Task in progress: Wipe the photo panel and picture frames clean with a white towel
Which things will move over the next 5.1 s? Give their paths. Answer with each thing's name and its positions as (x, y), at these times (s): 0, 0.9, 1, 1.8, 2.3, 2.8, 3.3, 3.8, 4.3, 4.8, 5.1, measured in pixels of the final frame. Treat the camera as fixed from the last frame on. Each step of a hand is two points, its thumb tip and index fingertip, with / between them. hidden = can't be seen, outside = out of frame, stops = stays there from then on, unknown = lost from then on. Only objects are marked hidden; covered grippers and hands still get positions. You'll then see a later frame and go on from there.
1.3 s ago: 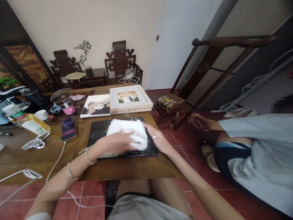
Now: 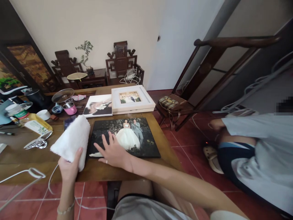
white towel: (73, 141) (76, 142) (76, 142) (107, 146) (99, 144) (92, 143) (95, 125) (104, 126) (102, 142) (104, 147) (103, 147)
wedding photo panel with white back and stand: (124, 137) (131, 136) (133, 132) (147, 127) (135, 137) (126, 139) stops
left hand: (82, 148)/(76, 148) (82, 148)/(78, 146) (82, 148)/(78, 146) (119, 161)/(121, 158) (105, 160)/(109, 160) (98, 156)/(101, 156) (97, 137)/(101, 140) (112, 138)/(114, 138) (107, 155)/(113, 157) (107, 161)/(113, 165) (105, 164)/(112, 169)
right hand: (98, 161)/(95, 144) (108, 153)/(94, 150) (117, 142)/(102, 136) (168, 130)/(177, 135) (164, 141)/(166, 139) (154, 140)/(161, 148) (142, 134)/(141, 125) (141, 136)/(138, 126) stops

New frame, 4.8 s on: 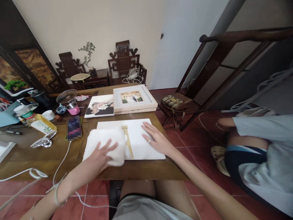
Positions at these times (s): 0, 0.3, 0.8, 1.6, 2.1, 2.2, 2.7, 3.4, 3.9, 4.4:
white towel: (105, 147) (105, 146) (109, 140) (119, 130) (124, 130) (125, 125) (132, 154) (134, 171) (134, 121) (123, 132)
left hand: (108, 160)/(114, 164) (106, 163)/(113, 168) (114, 154)/(119, 155) (126, 144)/(130, 143) (131, 144)/(136, 142) (134, 137)/(137, 133) (143, 168)/(143, 165) (141, 193)/(140, 194) (144, 126)/(147, 125) (126, 145)/(130, 145)

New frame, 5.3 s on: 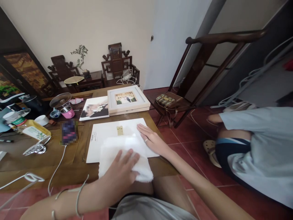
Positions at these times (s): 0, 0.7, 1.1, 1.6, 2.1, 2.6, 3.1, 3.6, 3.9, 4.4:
white towel: (124, 158) (125, 155) (116, 126) (114, 128) (103, 152) (99, 126) (100, 158) (99, 124) (100, 150) (99, 129)
left hand: (134, 175)/(135, 173) (131, 169)/(133, 170) (123, 137)/(128, 136) (121, 137)/(125, 137) (106, 167)/(111, 173) (106, 135)/(108, 136) (99, 176)/(104, 184) (103, 131)/(105, 133) (100, 166)/(105, 168) (106, 140)/(108, 140)

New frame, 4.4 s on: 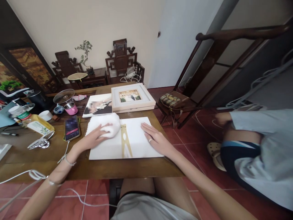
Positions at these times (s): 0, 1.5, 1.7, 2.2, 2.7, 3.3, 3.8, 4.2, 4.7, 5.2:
white towel: (103, 126) (123, 135) (122, 121) (131, 150) (133, 133) (124, 127) (132, 119) (126, 126) (126, 129) (130, 161)
left hand: (109, 137)/(111, 138) (130, 150)/(136, 150) (132, 131)/(134, 130) (141, 164)/(141, 165) (141, 152)/(146, 153) (131, 139)/(135, 140) (143, 124)/(144, 125) (134, 139)/(138, 139) (135, 142)/(138, 140) (137, 175)/(139, 177)
right hand: (145, 134)/(138, 126) (145, 134)/(138, 125) (145, 134)/(138, 126) (146, 134)/(138, 125) (153, 124)/(145, 121) (145, 134)/(139, 125) (143, 136)/(138, 126) (144, 135)/(138, 125) stops

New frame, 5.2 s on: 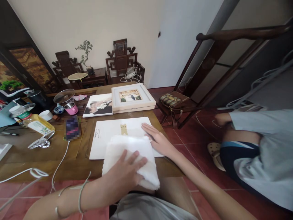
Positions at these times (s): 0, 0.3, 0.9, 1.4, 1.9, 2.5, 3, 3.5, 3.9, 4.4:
white towel: (130, 161) (120, 125) (124, 151) (110, 122) (104, 153) (103, 125) (101, 146) (98, 136) (96, 149) (97, 124)
left hand: (138, 175)/(139, 177) (119, 136)/(129, 137) (123, 167)/(131, 168) (113, 130)/(120, 129) (101, 170)/(110, 178) (105, 136)/(113, 135) (98, 162)/(110, 164) (97, 149)/(105, 151) (92, 163)/(100, 168) (99, 134)/(104, 133)

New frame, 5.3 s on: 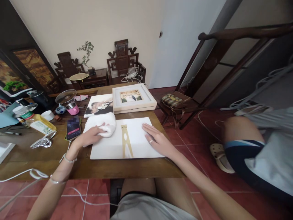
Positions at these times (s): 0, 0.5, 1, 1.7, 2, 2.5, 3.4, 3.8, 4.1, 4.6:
white towel: (100, 125) (105, 138) (114, 140) (116, 130) (119, 151) (115, 123) (126, 124) (131, 158) (127, 130) (134, 158)
left hand: (102, 136)/(108, 136) (102, 151)/(113, 154) (110, 157)/(125, 159) (120, 145)/(128, 144) (120, 173)/(132, 172) (120, 128)/(125, 131) (130, 135)/(136, 134) (143, 180)/(145, 172) (136, 145)/(141, 141) (144, 183)/(147, 181)
right hand: (145, 135)/(139, 126) (145, 135)/(139, 127) (145, 135)/(140, 127) (145, 135)/(140, 126) (145, 135)/(140, 126) (145, 135)/(139, 126) (146, 135)/(139, 126) (147, 135)/(139, 126) (149, 129)/(143, 123) (151, 128)/(144, 125)

